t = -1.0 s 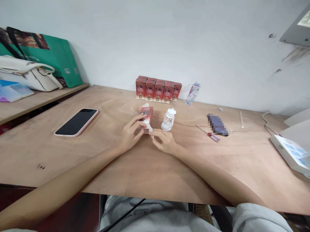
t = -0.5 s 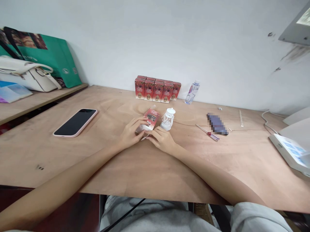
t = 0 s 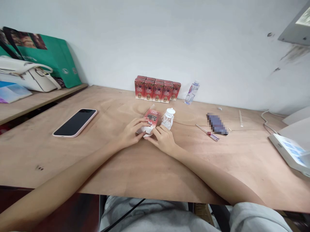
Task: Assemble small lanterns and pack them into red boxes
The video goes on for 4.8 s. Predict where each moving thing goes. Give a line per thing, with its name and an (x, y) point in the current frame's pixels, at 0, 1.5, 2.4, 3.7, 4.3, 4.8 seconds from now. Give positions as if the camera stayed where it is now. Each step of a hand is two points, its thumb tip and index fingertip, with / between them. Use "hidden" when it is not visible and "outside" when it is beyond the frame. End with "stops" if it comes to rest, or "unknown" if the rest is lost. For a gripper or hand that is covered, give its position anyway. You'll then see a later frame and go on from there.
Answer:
red printed lantern box: (151, 121) (149, 120) (147, 118) (146, 116) stops
right hand: (146, 137)/(153, 136) (153, 131)/(155, 131) (150, 129)/(155, 122) (151, 129)/(154, 128) (152, 127)/(155, 127) (151, 125)/(152, 126)

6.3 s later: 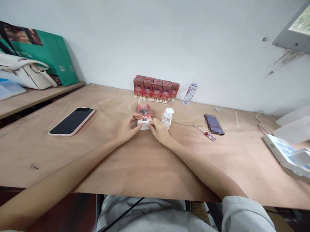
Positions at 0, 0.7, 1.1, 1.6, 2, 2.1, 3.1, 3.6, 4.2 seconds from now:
red printed lantern box: (144, 114) (144, 110) (146, 116) (142, 114) (138, 113) (139, 114) (145, 120) (146, 122) (143, 124)
small white lantern: (167, 119) (167, 119) (166, 119) (164, 117) (154, 124) (153, 125) (161, 95) (158, 95) (140, 108)
left hand: (142, 124)/(142, 118) (143, 124)/(135, 113) (144, 126)/(138, 110) (141, 123)/(137, 111) (144, 124)/(137, 114) (144, 124)/(137, 115) (150, 131)/(144, 117) (150, 132)/(145, 115) (150, 131)/(144, 114)
right hand: (148, 124)/(151, 127) (148, 127)/(148, 128) (160, 123)/(163, 118) (156, 119)/(164, 116) (149, 126)/(149, 120) (149, 127)/(149, 121) (151, 95)/(162, 87) (147, 98)/(156, 87) (138, 110)/(139, 98)

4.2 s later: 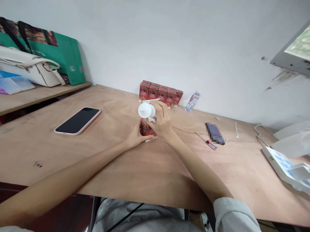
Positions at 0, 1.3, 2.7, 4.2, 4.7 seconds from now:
red printed lantern box: (148, 128) (154, 128) (154, 129) (155, 129) (157, 130)
small white lantern: (148, 113) (164, 99) (159, 108) hidden (158, 123)
left hand: (154, 136)/(149, 118) (155, 139)/(152, 122) (156, 139)/(152, 121) (156, 140)/(153, 125) (157, 143)/(150, 117)
right hand: (146, 115)/(148, 103) (155, 100)/(162, 92) (154, 113)/(160, 88) (155, 121)/(159, 125) (165, 108)/(164, 94)

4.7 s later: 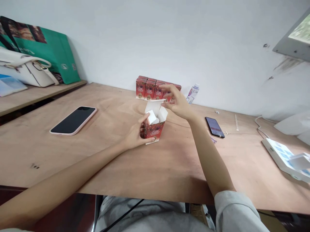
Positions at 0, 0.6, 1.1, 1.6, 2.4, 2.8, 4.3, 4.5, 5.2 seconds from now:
red printed lantern box: (155, 127) (154, 128) (150, 128) (152, 130) (178, 101) hidden (178, 96) stops
left hand: (155, 139)/(147, 114) (155, 139)/(148, 113) (153, 135)/(145, 112) (152, 134)/(153, 119) (152, 139)/(156, 131) (159, 140)/(162, 128) (162, 140)/(166, 127) stops
right hand: (162, 103)/(160, 89) (151, 115)/(143, 105) (149, 115)/(138, 108) (150, 128)/(148, 110) (181, 103)/(178, 91) unknown

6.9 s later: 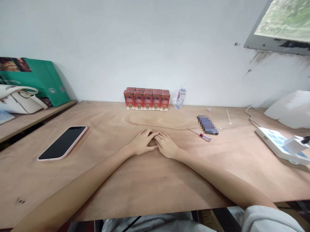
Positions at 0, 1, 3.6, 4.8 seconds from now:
red printed lantern box: (129, 101) (129, 101) (144, 131) (140, 136)
left hand: (157, 147)/(159, 134) (157, 147)/(159, 134) (139, 136)/(131, 119) (134, 129)/(134, 127)
right hand: (157, 142)/(152, 137) (157, 142)/(152, 137) (156, 139)/(158, 123) (154, 141)/(153, 130)

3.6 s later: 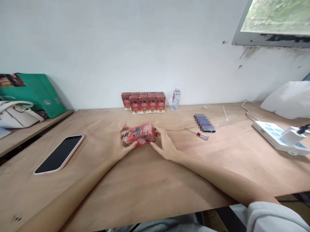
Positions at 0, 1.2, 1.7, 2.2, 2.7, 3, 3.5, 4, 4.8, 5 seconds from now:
red printed lantern box: (139, 136) (137, 141) (139, 140) (134, 139) (134, 139) (136, 139) (136, 139) (139, 139) (136, 137) (136, 136)
left hand: (136, 141)/(127, 124) (130, 134)/(131, 132) (132, 138)/(132, 133) (127, 132)/(129, 131) (127, 132)/(128, 131) (131, 135)/(130, 133) (130, 135)/(128, 131) (134, 140)/(129, 132) (131, 135)/(127, 130) (131, 134)/(127, 130)
right hand: (152, 143)/(154, 126) (151, 145)/(150, 134) (154, 145)/(152, 134) (160, 140)/(158, 137) (159, 140)/(151, 140) (155, 138)/(151, 133) (152, 143)/(152, 145) (153, 142)/(151, 143) (162, 131)/(162, 134) (165, 129)/(166, 132)

